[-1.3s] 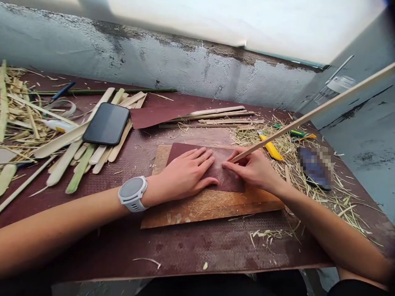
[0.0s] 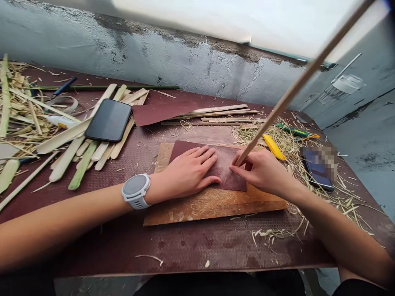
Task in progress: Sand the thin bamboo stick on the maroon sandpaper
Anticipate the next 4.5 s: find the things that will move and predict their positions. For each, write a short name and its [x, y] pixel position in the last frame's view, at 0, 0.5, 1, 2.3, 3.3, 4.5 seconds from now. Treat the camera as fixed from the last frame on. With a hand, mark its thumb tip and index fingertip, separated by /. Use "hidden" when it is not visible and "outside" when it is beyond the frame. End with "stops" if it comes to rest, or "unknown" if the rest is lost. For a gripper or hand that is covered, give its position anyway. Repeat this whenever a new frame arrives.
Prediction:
thin bamboo stick: [301, 82] [314, 137] [309, 93] [322, 106] [315, 93] [298, 84]
right hand: [232, 167]/[234, 170] [224, 159]/[230, 162] [237, 168]/[241, 170] [229, 161]/[232, 163] [227, 159]/[226, 160] [227, 163]/[227, 164]

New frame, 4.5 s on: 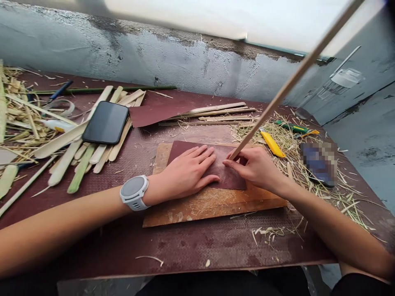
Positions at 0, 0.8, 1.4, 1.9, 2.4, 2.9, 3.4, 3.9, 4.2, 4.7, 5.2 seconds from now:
thin bamboo stick: [294, 80] [265, 80] [299, 84] [302, 85] [269, 83] [310, 123] [257, 87] [298, 109] [299, 120] [268, 88] [258, 88]
right hand: [225, 162]/[225, 163] [236, 166]/[237, 168] [224, 162]/[227, 161] [229, 165]/[230, 166] [230, 166]/[231, 167] [222, 160]/[224, 161] [236, 172]/[240, 177] [223, 163]/[224, 164] [222, 160]/[223, 163] [234, 168]/[238, 173] [232, 167]/[235, 171]

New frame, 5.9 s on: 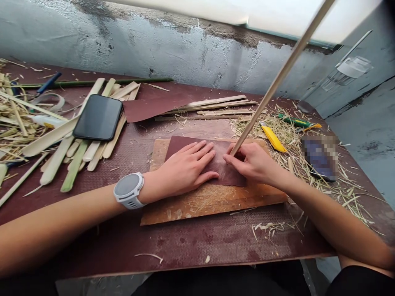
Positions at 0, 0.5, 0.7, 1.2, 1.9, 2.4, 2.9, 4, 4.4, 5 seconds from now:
thin bamboo stick: [278, 81] [246, 81] [269, 80] [272, 78] [258, 80] [244, 84] [312, 94] [303, 74] [277, 75] [243, 118]
left hand: [219, 178]/[215, 153] [218, 178]/[216, 153] [218, 178]/[215, 153] [218, 177]/[216, 153] [219, 178]/[215, 153] [217, 177]/[215, 152] [218, 178]/[215, 152] [219, 177]/[216, 153] [218, 177]/[215, 153] [232, 198]/[219, 183]
right hand: [224, 157]/[226, 162] [231, 166]/[237, 172] [227, 159]/[226, 163] [228, 154]/[229, 158] [222, 173]/[232, 174] [221, 182]/[230, 183] [229, 154]/[236, 159] [232, 156]/[250, 163] [230, 157]/[246, 164] [220, 171]/[228, 178]

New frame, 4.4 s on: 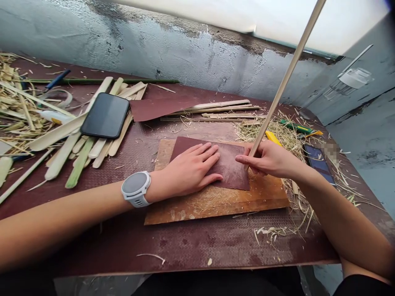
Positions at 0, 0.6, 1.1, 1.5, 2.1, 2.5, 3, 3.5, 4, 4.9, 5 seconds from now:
thin bamboo stick: [285, 83] [251, 123] [247, 128] [244, 128] [250, 108] [251, 112] [305, 106] [270, 156] [288, 152] [296, 156] [296, 157]
left hand: [222, 180]/[219, 155] [237, 201]/[224, 185] [232, 193]/[220, 192] [224, 186]/[225, 191] [234, 196]/[225, 184] [233, 191]/[226, 179] [226, 172]/[228, 167] [223, 149]/[219, 146] [224, 147]/[226, 144] [225, 160]/[227, 134] [225, 160]/[228, 136]
right hand: [235, 160]/[250, 167] [227, 174]/[233, 181] [228, 174]/[236, 183] [227, 177]/[234, 184] [228, 168]/[236, 177] [229, 162]/[234, 171] [232, 160]/[236, 168] [235, 162]/[237, 155] [244, 153]/[232, 140] [245, 147]/[237, 135] [245, 147]/[237, 135]

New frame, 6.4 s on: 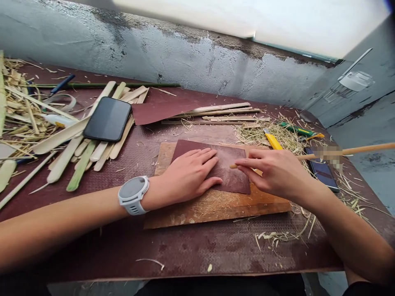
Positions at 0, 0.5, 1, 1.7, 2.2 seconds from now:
thin bamboo stick: [312, 156] [310, 158] [311, 154] [316, 150] [323, 158]
right hand: [242, 168]/[235, 166] [234, 172]/[237, 173] [241, 170]/[236, 166] [241, 170]/[237, 168] [244, 166]/[242, 168]

